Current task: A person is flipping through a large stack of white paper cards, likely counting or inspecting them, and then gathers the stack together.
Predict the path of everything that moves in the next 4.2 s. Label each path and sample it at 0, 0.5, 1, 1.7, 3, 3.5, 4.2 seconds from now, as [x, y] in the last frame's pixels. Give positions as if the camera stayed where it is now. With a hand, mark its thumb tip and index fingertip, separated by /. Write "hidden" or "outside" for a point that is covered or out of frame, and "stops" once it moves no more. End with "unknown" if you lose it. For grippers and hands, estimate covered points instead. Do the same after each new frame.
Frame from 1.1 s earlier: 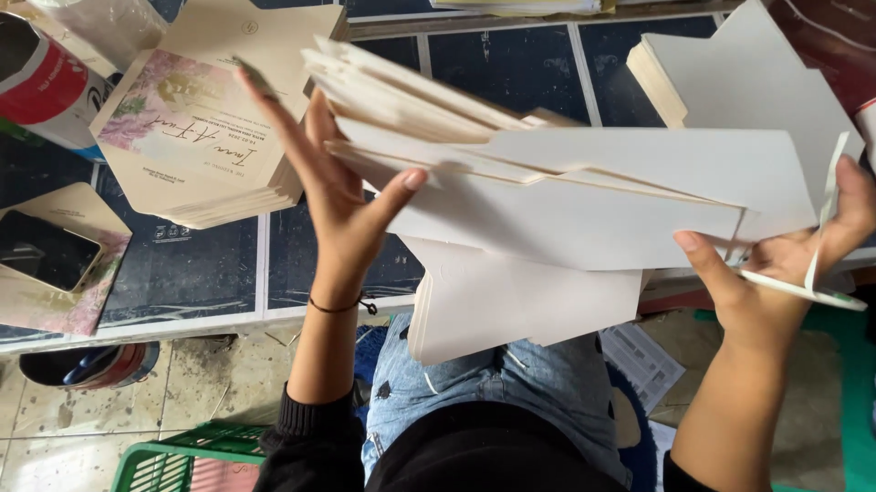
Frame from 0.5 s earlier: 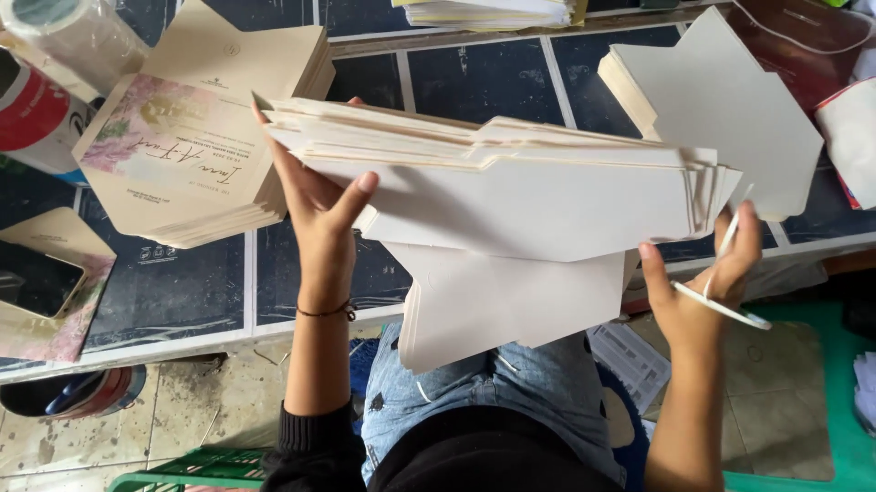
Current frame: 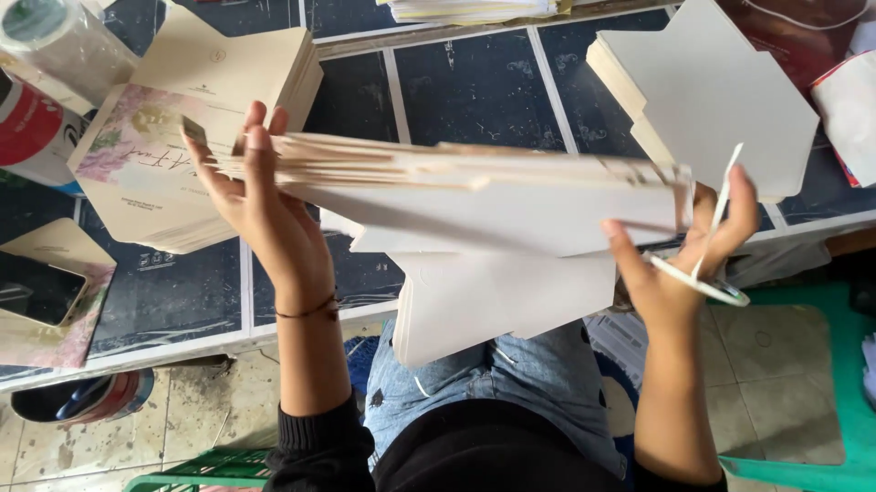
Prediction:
stack of white die-cut paper cards: [486, 194] [471, 184] [457, 180] [482, 194] [533, 240] [498, 236] [470, 252]
thin white tape roll: [698, 280] [687, 279] [651, 287] [725, 254] [785, 345] [753, 300] [738, 317]
left hand: [253, 138]/[183, 132] [285, 185]/[209, 120] [237, 151]/[249, 100] [332, 283]/[244, 147] [401, 279]/[219, 196] [358, 276]/[248, 196] [290, 227]/[233, 184]
right hand: [613, 223]/[730, 174] [588, 243]/[687, 166] [568, 241]/[660, 177] [621, 218]/[725, 135] [686, 276]/[792, 229] [666, 237]/[760, 184] [637, 269]/[788, 209]

